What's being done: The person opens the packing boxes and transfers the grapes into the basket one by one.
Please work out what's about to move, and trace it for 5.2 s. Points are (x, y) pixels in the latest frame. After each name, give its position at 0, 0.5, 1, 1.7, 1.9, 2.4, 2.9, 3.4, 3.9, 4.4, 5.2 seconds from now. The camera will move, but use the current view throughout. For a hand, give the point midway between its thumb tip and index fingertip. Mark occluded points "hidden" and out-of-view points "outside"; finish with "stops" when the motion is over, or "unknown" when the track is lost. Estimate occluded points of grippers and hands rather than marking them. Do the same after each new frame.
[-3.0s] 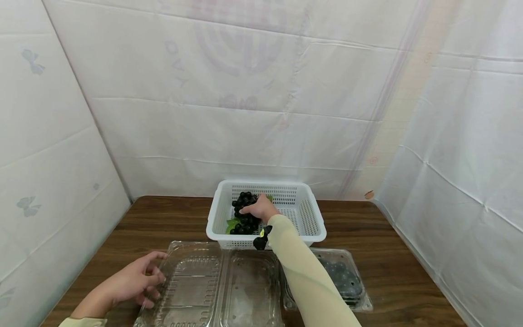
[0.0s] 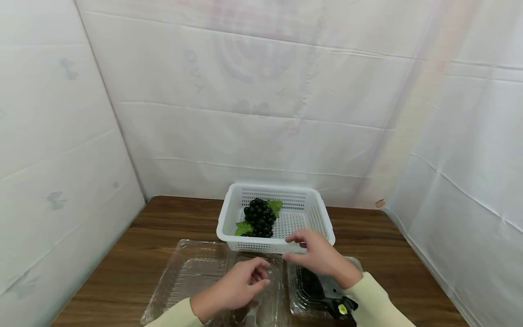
left hand: (266, 279) (276, 292) (283, 296) (285, 295) (286, 295) (286, 294) (286, 294) (287, 296) (286, 296) (282, 293) (285, 290)
right hand: (277, 249) (301, 288) (305, 297) (303, 298) (303, 299) (299, 298) (293, 298) stops

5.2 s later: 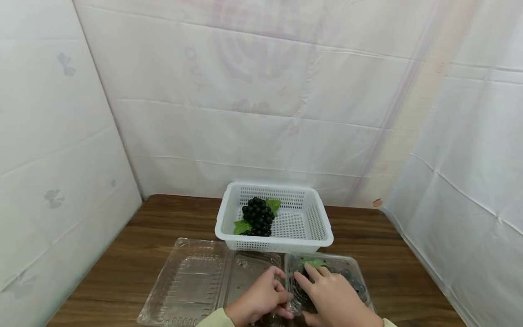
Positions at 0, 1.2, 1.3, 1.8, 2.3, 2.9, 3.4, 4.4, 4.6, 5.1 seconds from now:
bunch of black grapes with green leaves: (328, 282) (328, 282) (328, 282) (328, 282) (328, 282) (328, 282) (328, 282) (350, 312) (356, 311) (366, 310)
clear plastic clamshell box: (328, 287) (327, 287) (327, 287) (327, 287) (328, 287) (329, 286) (329, 284) (344, 284) (349, 283) (360, 280)
left hand: (284, 289) (283, 291) (283, 291) (284, 291) (284, 294) (285, 301) (285, 305) (304, 310) (309, 309) (320, 311)
right hand: (290, 296) (337, 297) (337, 297) (337, 296) (341, 285) (343, 251) (342, 237) (360, 228) (364, 226) (376, 224)

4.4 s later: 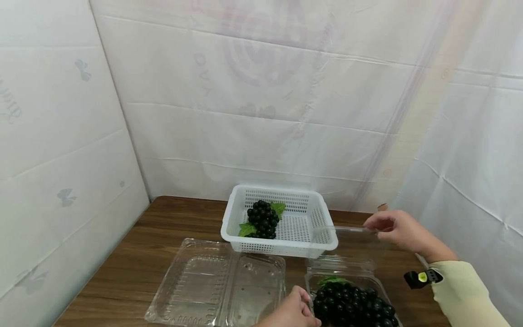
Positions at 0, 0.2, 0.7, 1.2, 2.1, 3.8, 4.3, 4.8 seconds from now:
bunch of black grapes with green leaves: (351, 305) (357, 306) (368, 306) (374, 306) (368, 300) (336, 297) stops
clear plastic clamshell box: (348, 287) (353, 286) (364, 284) (372, 282) (373, 279) (353, 289) stops
left hand: (307, 313) (313, 311) (323, 314) (330, 315) (321, 293) (296, 265) (293, 270) (292, 283)
right hand: (364, 231) (368, 229) (380, 228) (389, 227) (400, 230) (405, 285) unknown

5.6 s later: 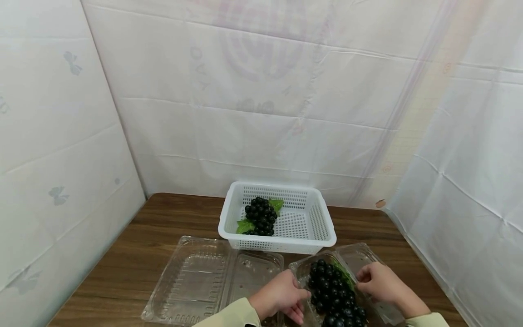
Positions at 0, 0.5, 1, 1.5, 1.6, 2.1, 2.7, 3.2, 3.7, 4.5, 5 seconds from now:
bunch of black grapes with green leaves: (333, 294) (328, 293) (322, 293) stops
clear plastic clamshell box: (348, 289) (341, 292) stops
left hand: (301, 303) (292, 288) (287, 277) (291, 278) (290, 282) (292, 288) (291, 275) (289, 276) stops
right hand: (351, 286) (351, 292) (350, 296) (345, 290) (341, 284) (322, 275) (315, 277) (311, 279) (312, 278) stops

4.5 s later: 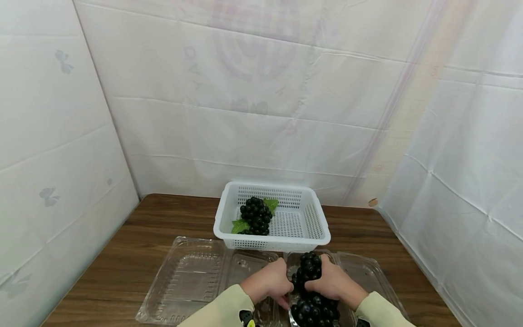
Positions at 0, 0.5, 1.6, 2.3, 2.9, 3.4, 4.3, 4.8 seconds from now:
bunch of black grapes with green leaves: (313, 291) (314, 290) (323, 284) (327, 273) (326, 256) (322, 240) (313, 214) (308, 207)
right hand: (307, 271) (308, 272) (316, 268) (319, 254) (317, 236) (313, 221) (308, 191) (299, 191)

